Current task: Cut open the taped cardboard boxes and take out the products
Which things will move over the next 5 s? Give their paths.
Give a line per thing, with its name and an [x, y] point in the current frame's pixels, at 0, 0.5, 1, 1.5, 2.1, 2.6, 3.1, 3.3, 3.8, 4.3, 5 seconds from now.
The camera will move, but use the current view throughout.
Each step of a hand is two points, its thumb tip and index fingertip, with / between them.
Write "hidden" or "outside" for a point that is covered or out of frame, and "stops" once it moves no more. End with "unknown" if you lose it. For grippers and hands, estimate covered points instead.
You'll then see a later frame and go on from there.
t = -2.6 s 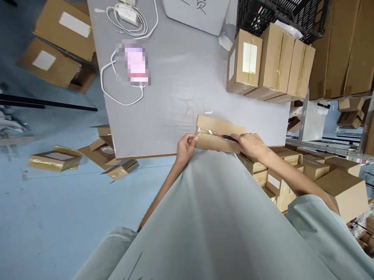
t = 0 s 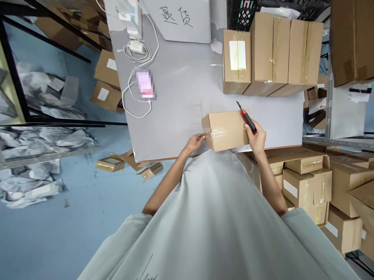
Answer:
small taped cardboard box: [226, 130] [214, 128] [215, 131] [215, 131] [214, 134] [217, 137] [220, 137] [221, 134] stops
red and black utility knife: [248, 119] [229, 118] [207, 143] [201, 143] [196, 143] [202, 151] [205, 152] [205, 147] [213, 155] [232, 134] [212, 155]
left hand: [207, 135]/[203, 135] [194, 123]/[193, 115] [192, 122]/[195, 117] [193, 122]/[196, 117] [195, 127]/[197, 122] [196, 127]/[199, 125] [202, 126]/[203, 125] [201, 124]/[202, 124] [202, 120]/[203, 121] [204, 144]/[204, 131] [204, 144]/[204, 128]
right hand: [247, 124]/[246, 120] [233, 126]/[232, 117] [207, 148]/[208, 137] [201, 153]/[205, 140] [201, 159]/[204, 144] [204, 165]/[208, 149] [206, 163]/[211, 150] [208, 166]/[209, 149] [214, 167]/[218, 152] [229, 148]/[225, 138] [213, 164]/[214, 150]

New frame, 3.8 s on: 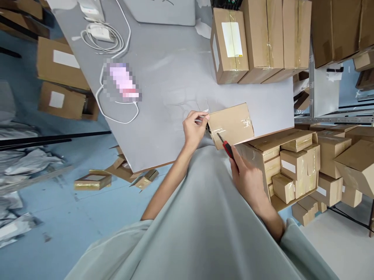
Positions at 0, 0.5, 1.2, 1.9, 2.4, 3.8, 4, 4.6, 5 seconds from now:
small taped cardboard box: [231, 125] [229, 126] [230, 125] [230, 128] [230, 126] [225, 126] [225, 126] [226, 125] [221, 128]
red and black utility knife: [227, 149] [241, 125] [226, 150] [222, 153] [218, 151] [270, 128] [269, 128] [285, 133] [264, 117]
left hand: [209, 115]/[208, 116] [215, 139]/[213, 126] [214, 140]/[212, 124] [222, 155]/[213, 127] [221, 150]/[212, 119] [241, 134]/[244, 123] [242, 135]/[245, 124] [238, 131]/[241, 121] [211, 132]/[202, 118]
right hand: [231, 160]/[231, 145] [239, 140]/[232, 130] [228, 158]/[225, 144] [226, 161]/[223, 147] [225, 165]/[224, 149] [250, 141]/[250, 132] [250, 140]/[250, 131] [268, 142]/[267, 137] [255, 123]/[254, 123]

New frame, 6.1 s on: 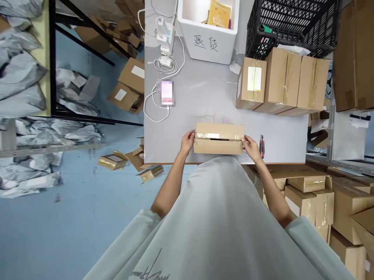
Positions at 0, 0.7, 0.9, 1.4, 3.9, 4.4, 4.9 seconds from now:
white foam wrapping: hidden hidden hidden hidden [230, 140] [229, 135] [219, 143]
orange booklet with landscape picture: hidden hidden [218, 140] [218, 140] hidden hidden [201, 151]
right hand: [242, 137]/[241, 135] [239, 139]/[237, 126] [239, 131]/[240, 123] [242, 114]/[245, 114] [237, 153]/[237, 143] [236, 149]/[244, 134] [215, 148]/[225, 132]

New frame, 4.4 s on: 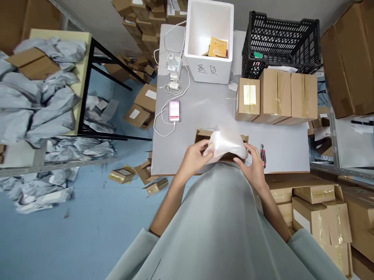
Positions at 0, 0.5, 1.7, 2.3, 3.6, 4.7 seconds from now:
white foam wrapping: [227, 145] [208, 158] [228, 162] [211, 152] hidden hidden
orange booklet with landscape picture: hidden [201, 160] [174, 156] [175, 153] [227, 153] [221, 151]
left hand: [214, 151]/[216, 146] [216, 162]/[208, 152] [169, 157]/[167, 153] [170, 154]/[168, 151] [223, 161]/[220, 158] [206, 153]/[205, 158]
right hand: [234, 158]/[242, 143] [213, 157]/[223, 143] [238, 145]/[241, 150] [215, 154]/[220, 153] [229, 154]/[231, 140] [232, 151]/[221, 151]

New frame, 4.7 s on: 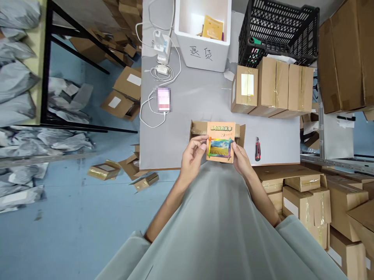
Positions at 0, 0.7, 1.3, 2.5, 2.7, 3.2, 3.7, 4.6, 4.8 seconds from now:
orange booklet with landscape picture: [220, 142] [216, 142] [202, 150] [222, 156] [226, 154] [232, 150] [234, 152] [222, 150] [217, 150]
left hand: [205, 145]/[203, 150] [200, 146]/[200, 151] [188, 153]/[193, 148] [214, 159]/[211, 156] [219, 159]/[214, 156] [230, 161]/[230, 155] [227, 157]/[222, 153] [211, 152]/[210, 146] [209, 154]/[208, 150]
right hand: [233, 142]/[219, 142] [228, 143]/[218, 141] [212, 151]/[208, 149] [231, 159]/[229, 156] [237, 156]/[235, 149] [237, 157]/[230, 153] [244, 153]/[234, 149] [232, 150]/[223, 146] [227, 150]/[219, 146]

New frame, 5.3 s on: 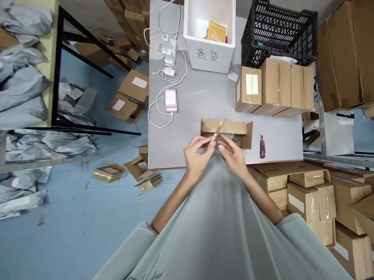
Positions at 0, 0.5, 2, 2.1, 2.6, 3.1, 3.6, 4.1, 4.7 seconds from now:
orange booklet with landscape picture: [216, 134] [219, 141] [223, 130] [222, 134] [219, 136] [219, 147] [220, 139] [225, 140] [226, 120]
left hand: [216, 142]/[215, 139] [208, 139]/[207, 133] [223, 147]/[223, 139] [220, 145]/[221, 137] [211, 140]/[210, 138] [207, 142]/[209, 143] [208, 139]/[210, 137] [212, 134]/[214, 137] [224, 124]/[219, 118]
right hand: [220, 146]/[218, 135] [226, 141]/[219, 137] [221, 145]/[219, 134] [224, 141]/[220, 134] [227, 141]/[223, 138] [231, 144]/[226, 143] [232, 140]/[228, 133] [240, 134]/[230, 140] [241, 123]/[235, 123]

